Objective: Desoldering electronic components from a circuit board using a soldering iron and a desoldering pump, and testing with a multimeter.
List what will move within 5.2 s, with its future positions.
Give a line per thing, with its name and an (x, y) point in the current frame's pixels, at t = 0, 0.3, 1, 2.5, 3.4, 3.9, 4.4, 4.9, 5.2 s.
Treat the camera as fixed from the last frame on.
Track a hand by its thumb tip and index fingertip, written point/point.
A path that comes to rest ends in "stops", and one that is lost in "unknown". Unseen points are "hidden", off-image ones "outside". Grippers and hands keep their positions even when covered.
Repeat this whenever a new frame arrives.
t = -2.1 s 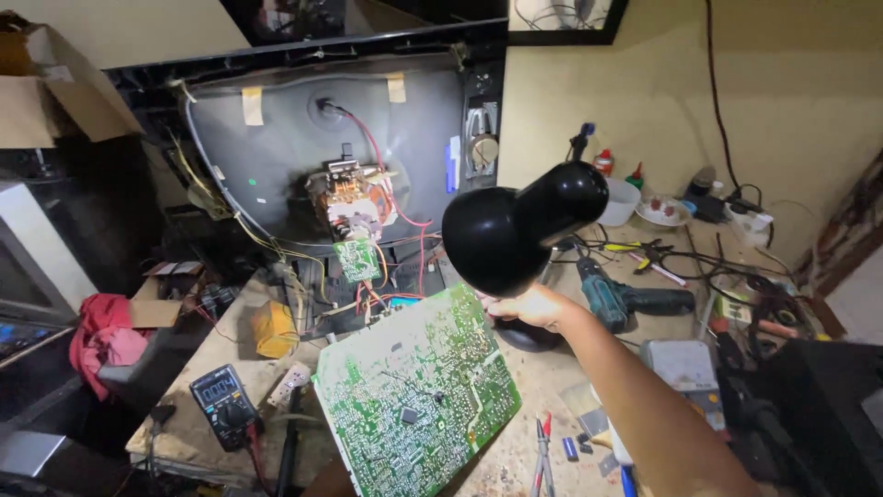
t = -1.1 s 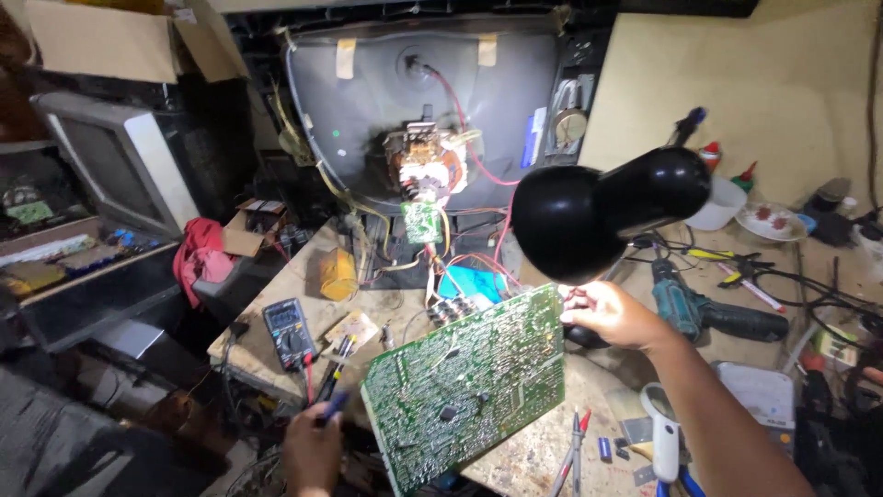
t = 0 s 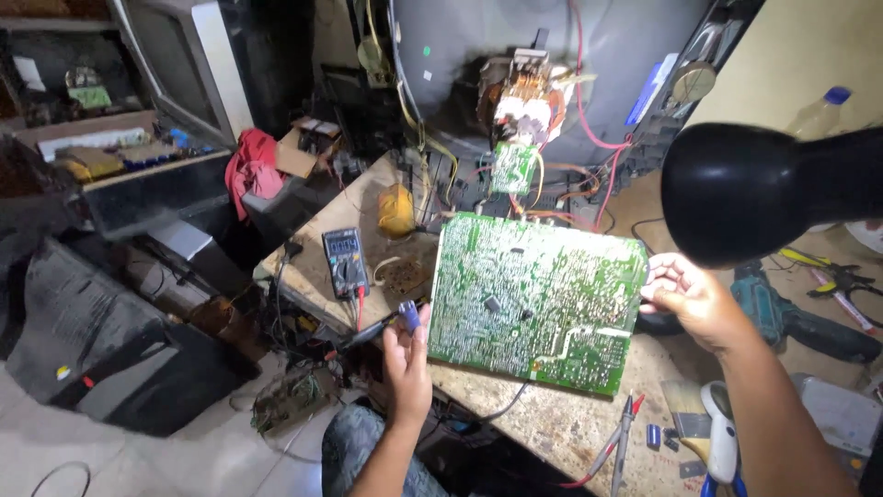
large green circuit board: (535, 304) (529, 310) (513, 280) stops
large blue capacitor: (410, 316) (406, 316) (405, 295) (567, 427) (568, 402) (560, 401) stops
black and yellow desoldering pump: (367, 334) (367, 334) (367, 334) (367, 334) (367, 334) (393, 317) (381, 325) (373, 371) (449, 404)
left hand: (419, 335)/(421, 325) (416, 333)/(417, 318) (411, 314)/(410, 296) (551, 428)/(562, 409) (543, 419)/(539, 398) (389, 330)/(383, 313) (390, 332)/(383, 324) (389, 385)/(378, 383) (465, 418)/(471, 411)
right hand: (647, 295)/(640, 271) (641, 294)/(642, 268) (615, 261)/(607, 241) (563, 443)/(571, 417) (564, 412)/(572, 391) (565, 423)/(579, 394) (624, 476)/(630, 462) outside outside

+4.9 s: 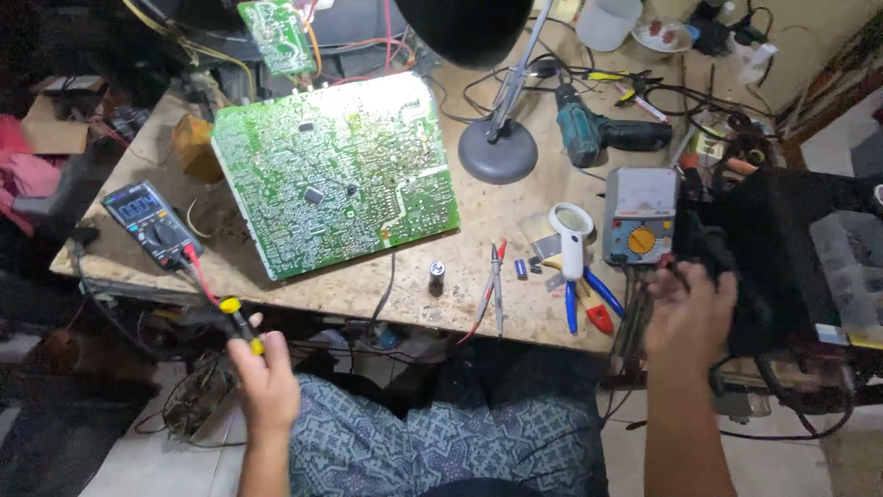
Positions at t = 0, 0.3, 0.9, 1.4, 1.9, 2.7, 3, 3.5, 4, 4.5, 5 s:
black and yellow desoldering pump: (246, 331) (332, 326) (252, 326) (301, 357) (256, 402) (295, 369) (325, 364) (299, 373) (259, 381) (359, 359) (368, 337)
red pump nozzle tip: hidden hidden (300, 331) (331, 368) (300, 411) (331, 379) (310, 387) (293, 390) (329, 334) (371, 333) (397, 310)
left hand: (264, 336)/(252, 339) (346, 331)/(352, 322) (206, 329)/(239, 321) (252, 349)/(276, 346) (198, 391)/(222, 391) (265, 348)/(270, 359) (317, 347)/(318, 358) (291, 361)/(294, 363) (236, 372)/(233, 368) (380, 338)/(371, 352) (400, 313)/(387, 341)
right hand: (688, 270)/(718, 269) (708, 258)/(709, 251) (722, 272)/(713, 273) (349, 388)/(338, 369) (379, 423)/(405, 421) (375, 456)/(386, 447) (334, 400)/(312, 382) (300, 399)/(294, 395) (332, 345)/(332, 340) (374, 324)/(382, 322) (504, 292)/(490, 276)

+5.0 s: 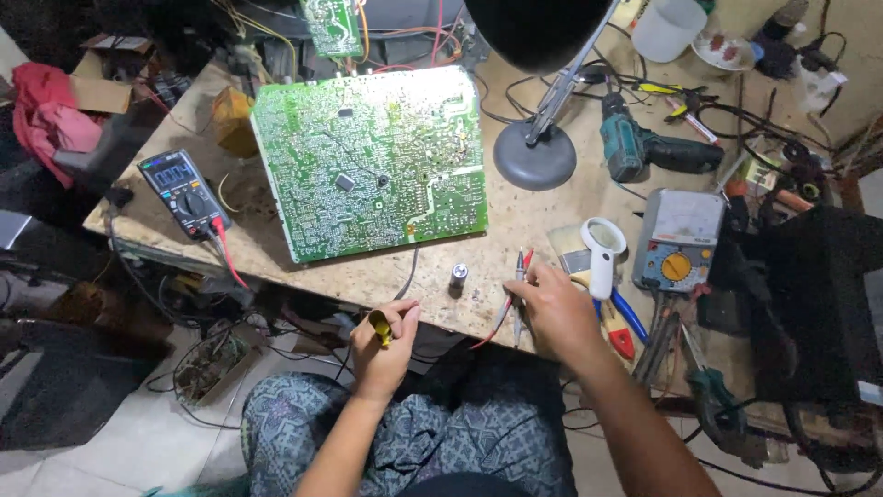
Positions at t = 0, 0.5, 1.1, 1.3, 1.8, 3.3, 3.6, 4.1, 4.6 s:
grey multimeter probe with black tip: (519, 290) (491, 334) (469, 322) (469, 321) (457, 321) stops
right hand: (525, 300)/(512, 282) (476, 325)/(465, 306) (450, 318)/(443, 311) (450, 318)/(442, 312) (438, 322)/(435, 315) (447, 318)/(439, 313) (446, 318)/(440, 312) (441, 317)/(436, 312) (438, 319)/(435, 312)

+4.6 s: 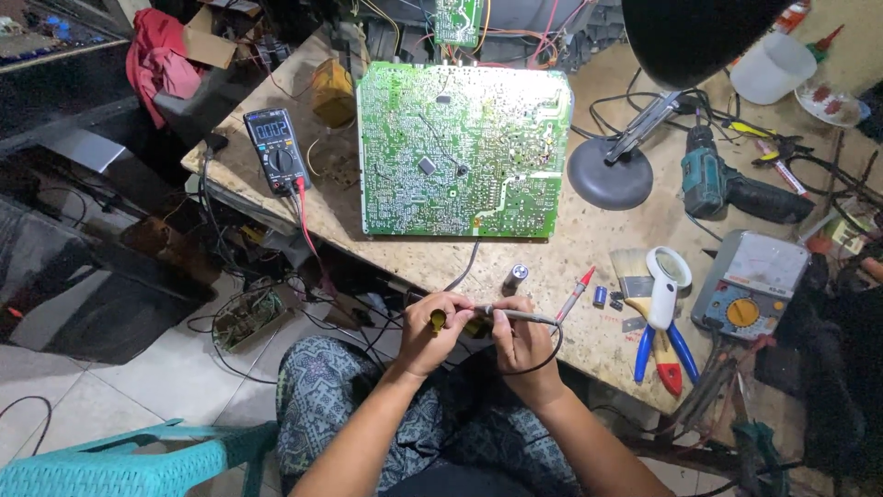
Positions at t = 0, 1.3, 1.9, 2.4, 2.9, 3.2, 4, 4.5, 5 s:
black and yellow desoldering pump: (439, 322) (437, 320) (435, 323) (407, 300) (407, 312) (407, 318) (385, 319) (404, 309) (373, 282)
red pump nozzle tip: (472, 309) (476, 308) (470, 313) (464, 304) (465, 309) (462, 308) (447, 314) (455, 306) (478, 321)
grey multimeter probe with black tip: (516, 315) (517, 311) (504, 309) (492, 325) (476, 341) (474, 346) (462, 338) (463, 333) (492, 363)
left hand: (475, 308)/(449, 329) (475, 306)/(448, 329) (476, 309)/(448, 331) (455, 295)/(433, 309) (456, 295)/(434, 316) (452, 296)/(435, 319) (428, 288)/(410, 323) (450, 295)/(427, 318) (372, 266)/(386, 280)
right hand: (496, 311)/(493, 305) (498, 307)/(493, 302) (489, 309)/(484, 306) (487, 322)/(478, 317) (466, 312)/(468, 305) (463, 311)/(466, 306) (457, 312)/(457, 317) (450, 312)/(453, 297) (487, 337)/(474, 320)

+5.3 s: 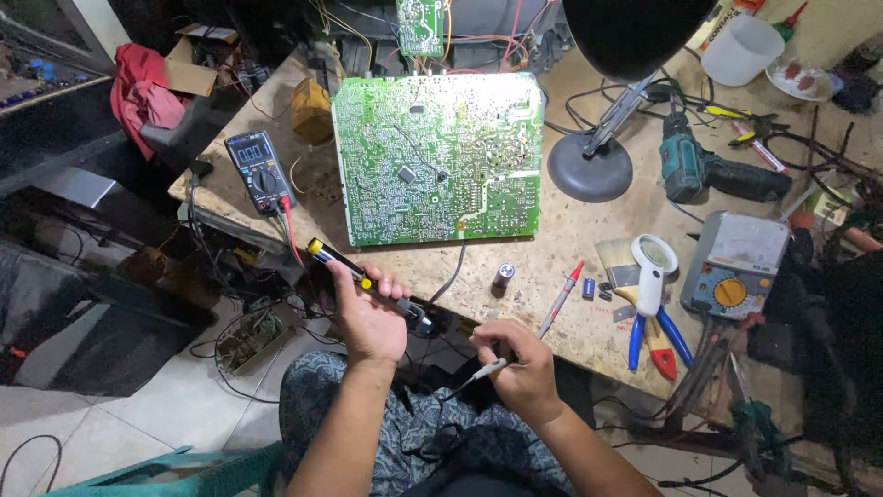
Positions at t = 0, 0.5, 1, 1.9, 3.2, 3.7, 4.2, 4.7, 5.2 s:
black and yellow desoldering pump: (368, 283) (376, 290) (385, 295) (411, 278) hidden hidden (414, 306) (423, 228) (412, 222)
red pump nozzle tip: (473, 338) (467, 325) (457, 327) hidden hidden hidden (475, 314) (479, 267) (482, 227)
grey multimeter probe with black tip: (488, 369) (487, 360) (480, 359) (544, 294) stops
grey and black soldering iron: hidden hidden hidden (837, 332) (726, 324) (687, 316) (627, 320) (584, 304) (576, 301)
left hand: (335, 264)/(374, 276) (310, 275)/(377, 288) (336, 272)/(385, 293) (393, 254)/(418, 279) unknown
right hand: (475, 344)/(478, 332) (479, 336)/(469, 329) (465, 340)/(460, 329) (731, 317)/(749, 315) (725, 345)/(748, 323) (683, 346)/(702, 323) (633, 333)/(648, 317) (597, 309)/(597, 307) (586, 306)/(589, 302)

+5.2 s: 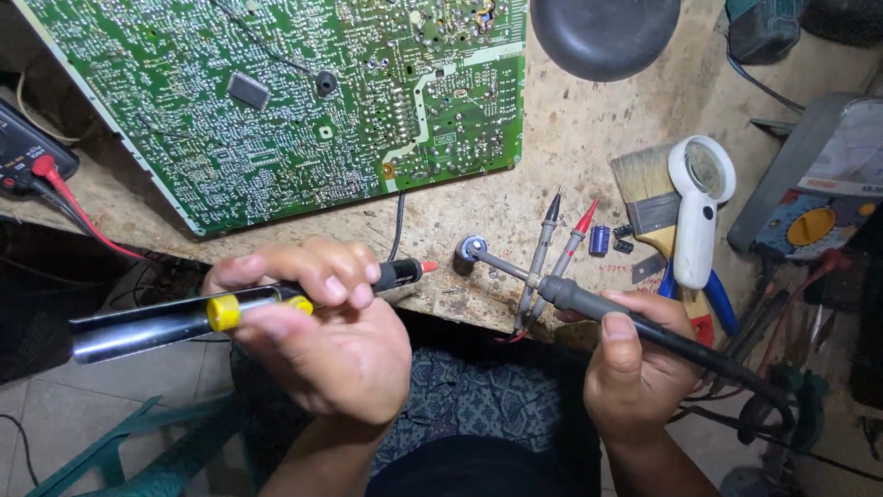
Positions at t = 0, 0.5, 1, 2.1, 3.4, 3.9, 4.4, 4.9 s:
black and yellow desoldering pump: (255, 304) (304, 285) (307, 284) (310, 272) (284, 326) (611, 274) (591, 239) (601, 212)
red pump nozzle tip: (429, 266) (458, 256) (465, 254) (466, 249) (490, 283) hidden hidden hidden
grey and black soldering iron: (600, 309) (597, 311) (602, 311) (602, 309) (665, 327) outside outside outside
left hand: (245, 326)/(269, 273) (326, 274)/(317, 256) (328, 272)/(329, 264) (339, 257)/(322, 239) (322, 351)/(290, 299) (626, 326)/(622, 240) (593, 285)/(592, 207) (584, 261)/(601, 184)
right hand: (617, 318)/(618, 300) (610, 319)/(610, 300) (617, 320)/(616, 302) (615, 318)/(616, 301) (687, 346)/(682, 320) outside outside outside

